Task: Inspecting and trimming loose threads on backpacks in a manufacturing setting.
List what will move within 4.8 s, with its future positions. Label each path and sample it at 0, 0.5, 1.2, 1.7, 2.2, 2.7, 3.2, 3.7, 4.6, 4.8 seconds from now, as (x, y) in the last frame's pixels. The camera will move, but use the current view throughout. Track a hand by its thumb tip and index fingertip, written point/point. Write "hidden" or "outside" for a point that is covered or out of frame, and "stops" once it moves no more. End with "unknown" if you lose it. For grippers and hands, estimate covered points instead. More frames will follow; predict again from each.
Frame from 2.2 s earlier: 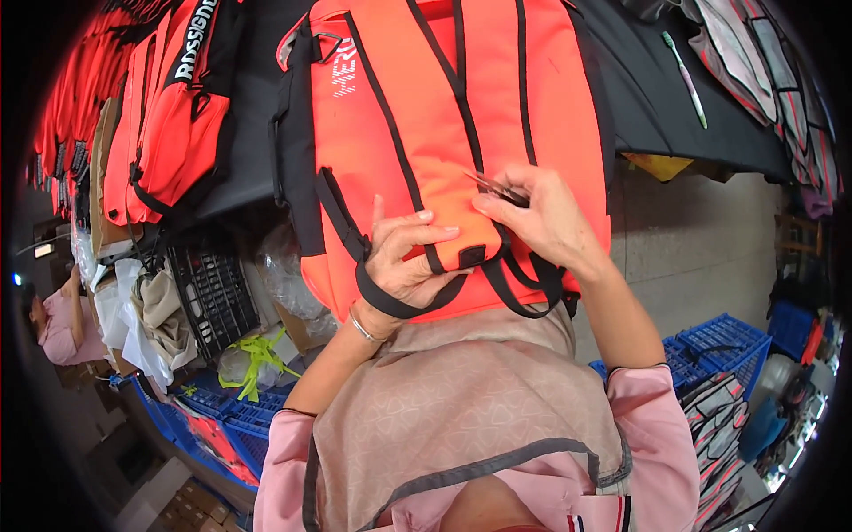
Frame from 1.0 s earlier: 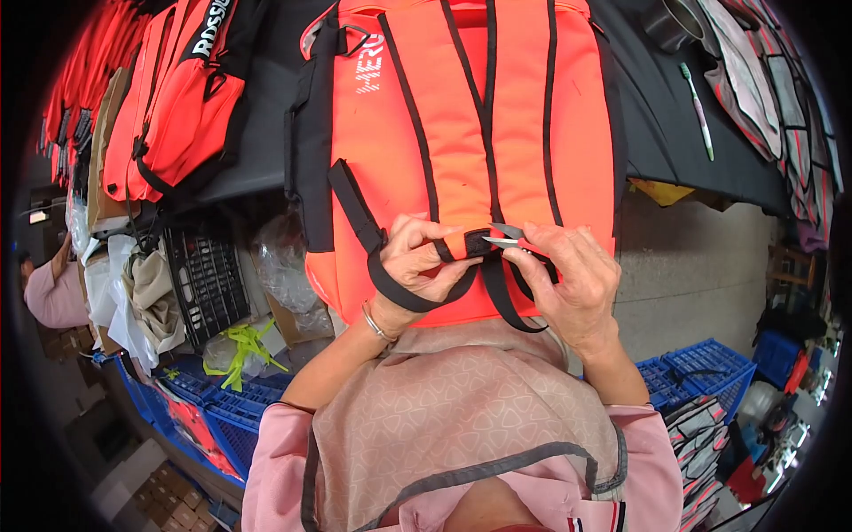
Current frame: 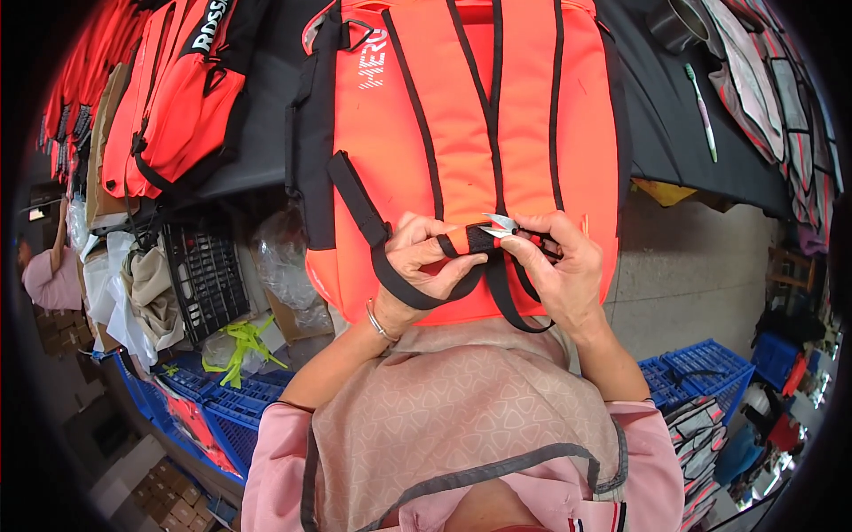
neon orange HERO backpack: (466, 141) (466, 142) (465, 146) (465, 141) (463, 145) (462, 144) (461, 145) (460, 147) (457, 153) (443, 146)
thread snips with orange cord: (519, 233) (535, 233) (504, 240) (555, 216) (473, 308) (500, 238) (492, 240) (525, 206) (521, 224) (504, 311)
left hand: (478, 259)/(479, 236) (479, 259)/(475, 236) (473, 266)/(475, 244) (467, 262)/(467, 241) (447, 250)/(460, 244) (453, 256)/(464, 249) (449, 260)/(455, 259) (431, 230)/(463, 227) (394, 251)/(422, 245) (282, 250)/(279, 231)
right hand: (507, 243)/(519, 225) (522, 240)/(534, 222) (507, 249)/(523, 230) (522, 242)/(532, 197) (486, 288)/(463, 275) (501, 253)/(512, 225) (499, 245)/(509, 226) (496, 208)/(497, 192) (492, 232)/(521, 232) (505, 303)/(497, 293)

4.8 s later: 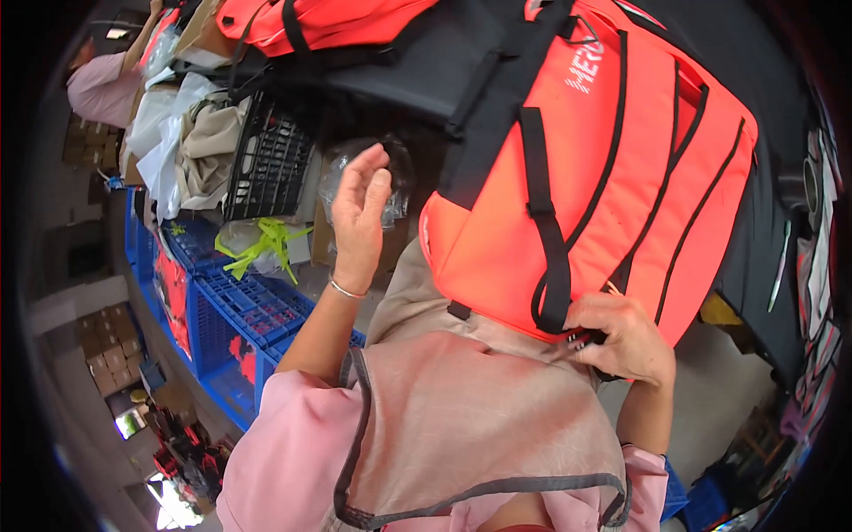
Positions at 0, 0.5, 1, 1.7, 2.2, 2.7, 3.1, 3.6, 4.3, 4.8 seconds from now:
neon orange HERO backpack: (599, 173) (610, 165) (601, 157) (611, 149) (604, 158) (595, 155) (615, 160) (628, 166) (618, 174) (619, 173)
thread snips with orange cord: (575, 340) (557, 190) (559, 204) (618, 186) (622, 184) (623, 173) (619, 180) (606, 148) (635, 152) (658, 154)
left hand: (393, 177)/(393, 157) (479, 236)/(459, 218) (461, 120)/(457, 101) (514, 118)/(513, 96) (486, 129)/(474, 102) (499, 223)/(484, 184) (498, 246)/(491, 187) (498, 266)/(530, 218) (607, 86)/(601, 65) (632, 111)/(597, 85)
right hand: (577, 334)/(579, 322) (533, 190)/(541, 184) (539, 204)/(543, 199) (587, 168)/(583, 182) (588, 169)/(587, 178) (589, 160)/(586, 168) (588, 171)/(583, 173) (575, 128)/(604, 102) (592, 148)/(604, 103) (629, 138)/(644, 113)

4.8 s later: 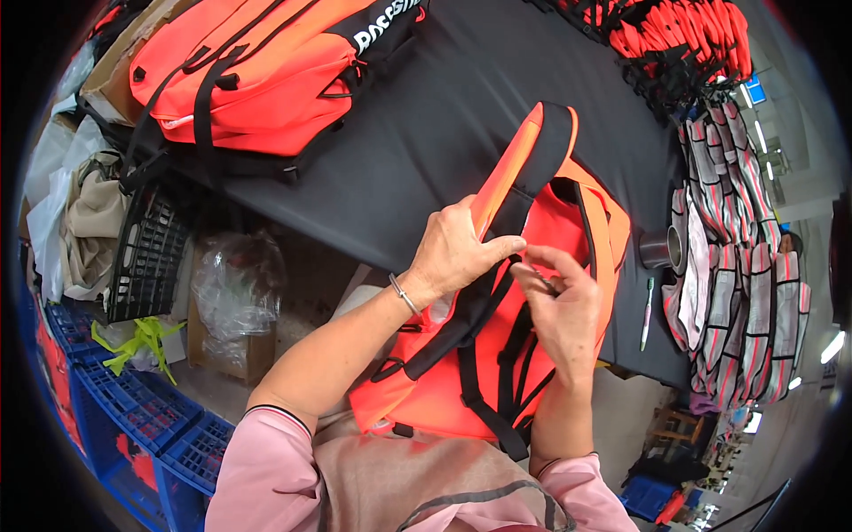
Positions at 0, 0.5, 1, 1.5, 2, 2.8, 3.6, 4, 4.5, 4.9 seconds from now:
thread snips with orange cord: (543, 281) (508, 205) (553, 218) (530, 204) (539, 205) (601, 159) (522, 200) (534, 204) (577, 161) (518, 199)
left hand: (522, 244)/(489, 213) (511, 244)/(490, 218) (514, 248)/(485, 216) (514, 249)/(486, 213) (512, 250)/(481, 216) stops
right hand: (519, 269)/(533, 245) (519, 209)/(524, 198) (543, 226)/(557, 214) (529, 215)/(544, 199) (534, 214)/(550, 205) (569, 159)/(591, 141) (525, 210)/(536, 192) (525, 212)/(536, 197) (568, 169)/(571, 161) (515, 210)/(535, 196)

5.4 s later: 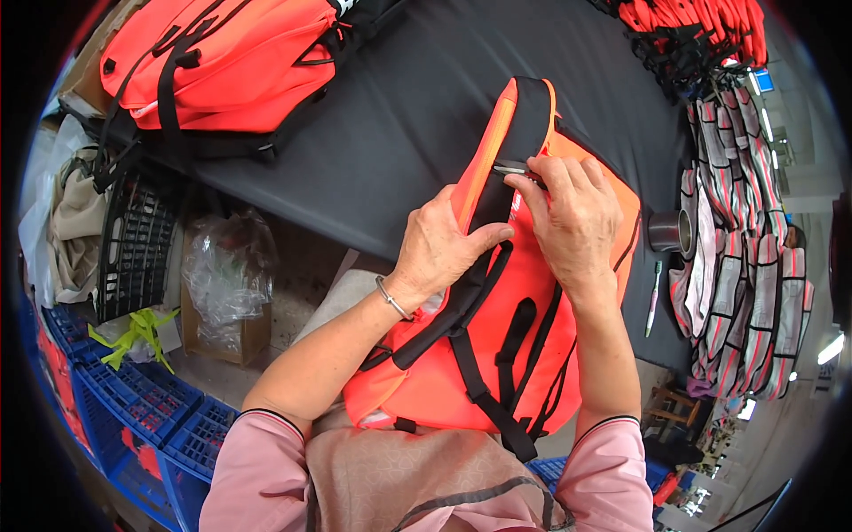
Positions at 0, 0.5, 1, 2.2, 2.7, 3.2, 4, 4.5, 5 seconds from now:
thread snips with orange cord: (519, 169) (523, 169) (510, 187) (504, 177) (501, 181) (508, 181) (518, 166) (532, 162) (481, 185)
right hand: (514, 181)/(538, 171) (518, 173)/(540, 169) (508, 195)/(531, 187) (501, 185)/(523, 183) (503, 193)/(522, 187) (508, 189)/(529, 185) (511, 174)/(535, 172) (515, 172)/(542, 166) (503, 170)/(502, 164)

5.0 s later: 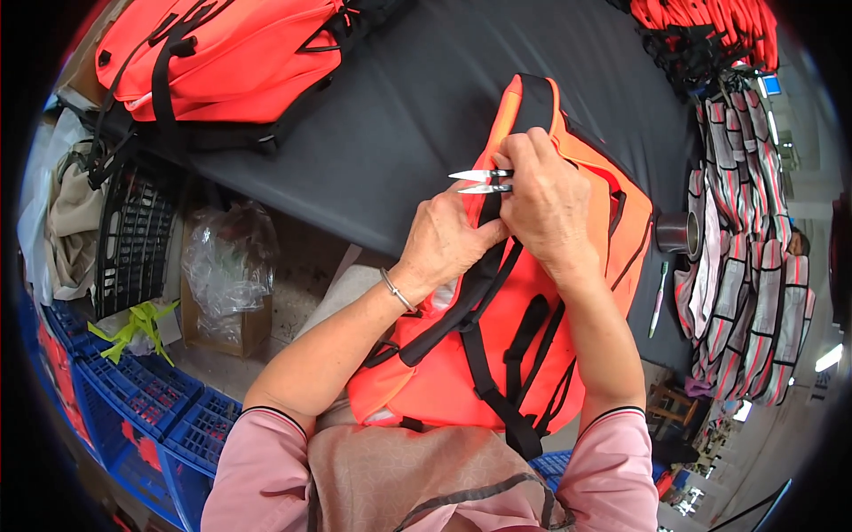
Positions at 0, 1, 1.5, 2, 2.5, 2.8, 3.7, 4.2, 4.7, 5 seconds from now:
neon orange HERO backpack: (511, 279) (500, 289) (497, 281) (485, 256) (476, 249) (506, 266) (496, 258) stops
thread snips with orange cord: (490, 181) (511, 237) (500, 189) (635, 250) (581, 240) (605, 237) (640, 263) stops
toothbrush: (659, 299) (659, 299) (659, 299) (659, 299) (659, 299) (659, 299) (670, 290) (681, 234) (691, 242) (690, 253)
left hand: (517, 232)/(483, 197) (397, 328)/(374, 277) (406, 367)/(394, 336) (340, 339)/(319, 294) (406, 180)/(423, 136) (525, 164)/(535, 132) (554, 253)/(577, 195) (554, 256)/(579, 197) (560, 254)/(581, 198) (560, 250)/(584, 196)
right hand: (512, 166)/(512, 160) (479, 232)/(517, 241) (483, 184)/(486, 209) (619, 231)/(620, 227) (573, 231)/(589, 226) (599, 223)/(590, 222) (656, 304)/(660, 301) (686, 238)/(683, 236) (699, 251)/(696, 250) (693, 263)/(690, 264)

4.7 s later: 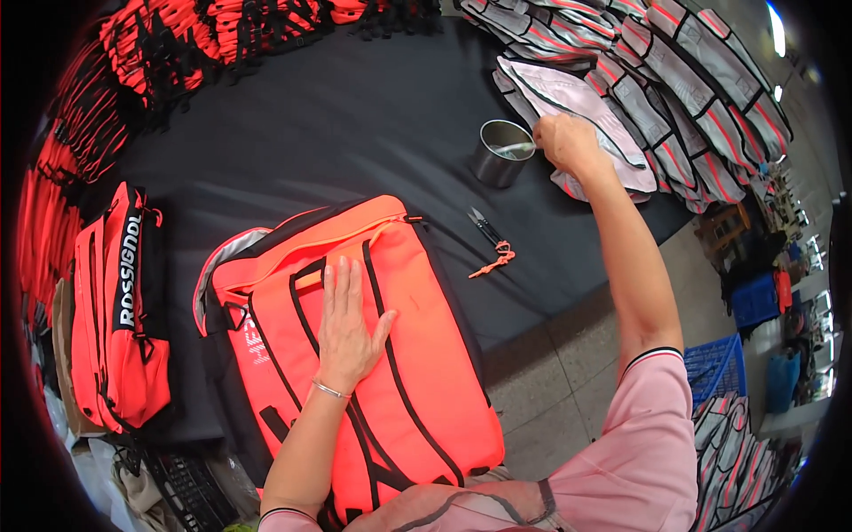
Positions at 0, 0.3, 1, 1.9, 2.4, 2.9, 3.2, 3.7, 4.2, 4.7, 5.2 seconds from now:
neon orange HERO backpack: (353, 362) (353, 362) (343, 361) (344, 364) (344, 366) (337, 363) (326, 363) (332, 360) (330, 357) (331, 358) (353, 358)
toothbrush: (519, 146) (530, 155) (351, 244) (390, 235) (368, 241) (286, 275) (310, 267) (323, 260) (315, 262) (276, 277) (401, 212)
left hand: (391, 313)/(353, 262) (390, 309)/(353, 259) (397, 325)/(372, 279) unknown
right hand: (546, 137)/(545, 138) (554, 152)/(556, 155) (387, 231)/(388, 225) (426, 222)/(429, 216) (406, 221)/(406, 218) (319, 258)/(322, 250) (348, 248)/(350, 241) (363, 237)/(364, 230) (354, 242)/(351, 235) (313, 257)/(317, 251) (453, 196)/(454, 188)

